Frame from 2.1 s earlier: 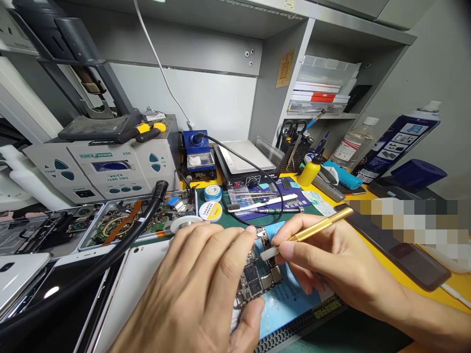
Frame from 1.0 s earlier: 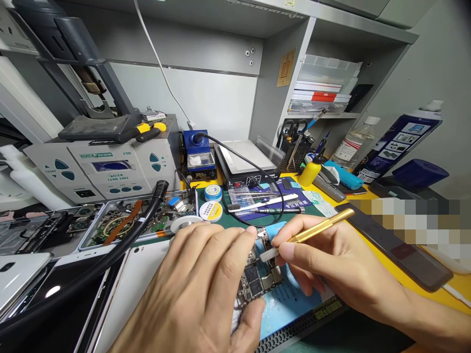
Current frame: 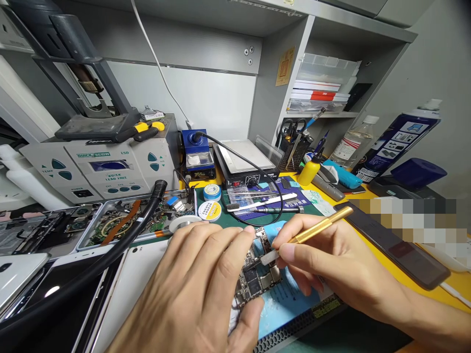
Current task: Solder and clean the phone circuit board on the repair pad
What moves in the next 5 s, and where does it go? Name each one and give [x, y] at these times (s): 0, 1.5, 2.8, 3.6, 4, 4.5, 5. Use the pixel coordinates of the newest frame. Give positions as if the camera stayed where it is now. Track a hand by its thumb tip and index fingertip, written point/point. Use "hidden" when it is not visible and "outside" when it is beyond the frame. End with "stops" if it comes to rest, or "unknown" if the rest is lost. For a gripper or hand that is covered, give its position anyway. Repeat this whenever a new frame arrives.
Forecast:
gold-handled scraper knife: [302, 236] [312, 236] [313, 230] stops
right hand: [275, 245]/[279, 256] [284, 246]/[296, 254] [283, 243]/[297, 246] [283, 248]/[296, 251] [282, 240]/[297, 249] stops

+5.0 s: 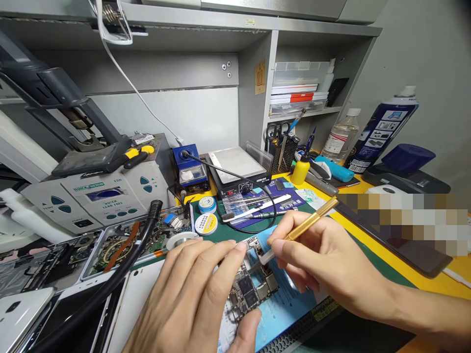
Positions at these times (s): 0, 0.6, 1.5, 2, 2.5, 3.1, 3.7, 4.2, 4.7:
gold-handled scraper knife: [294, 234] [294, 233] [295, 233] [294, 236] [320, 208] [310, 195] [296, 176] [292, 184] [313, 167]
phone circuit board: [250, 281] [250, 281] [249, 281] [249, 282] [249, 282] [244, 289] [247, 299] [243, 303] [240, 306]
left hand: [235, 289]/[243, 252] [237, 289]/[243, 251] [236, 288]/[242, 250] [237, 292]/[243, 251] [241, 296]/[244, 252] [236, 303]/[242, 255] [235, 308]/[241, 260] [234, 314]/[240, 265] [236, 322]/[236, 262]
right hand: [266, 248]/[281, 253] [265, 240]/[279, 253] [267, 238]/[277, 252] [266, 241]/[274, 252] [295, 213]/[302, 220] [291, 201]/[297, 208] [291, 171]/[287, 171] [286, 177]/[282, 176] [301, 164]/[300, 159]

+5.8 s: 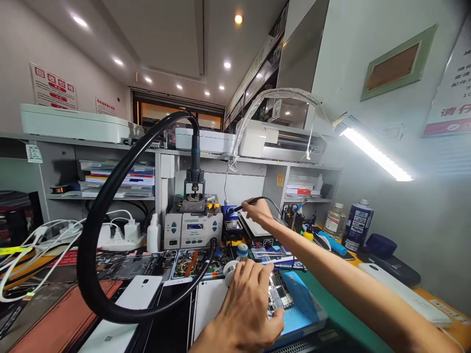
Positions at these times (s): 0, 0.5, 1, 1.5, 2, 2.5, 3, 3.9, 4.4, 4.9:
grey soldering iron: [239, 208] [291, 219] [295, 255] [299, 262] [304, 262] [305, 264] [305, 263] [302, 261] stops
phone circuit board: [276, 293] [277, 291] [276, 287] [277, 284] stops
left hand: [278, 309]/[276, 267] [276, 306]/[274, 267] [269, 301]/[273, 264] [270, 294]/[272, 265] [272, 294]/[273, 264] [272, 289]/[273, 262] [273, 291]/[274, 264] stops
right hand: [241, 203]/[243, 201] [294, 215]/[287, 216] [299, 242]/[296, 246] [299, 249]/[296, 252] [298, 253]/[299, 256] [296, 258]/[298, 260] [295, 257]/[298, 261] [296, 254]/[296, 260] [291, 258]/[307, 275] [291, 261]/[307, 276]

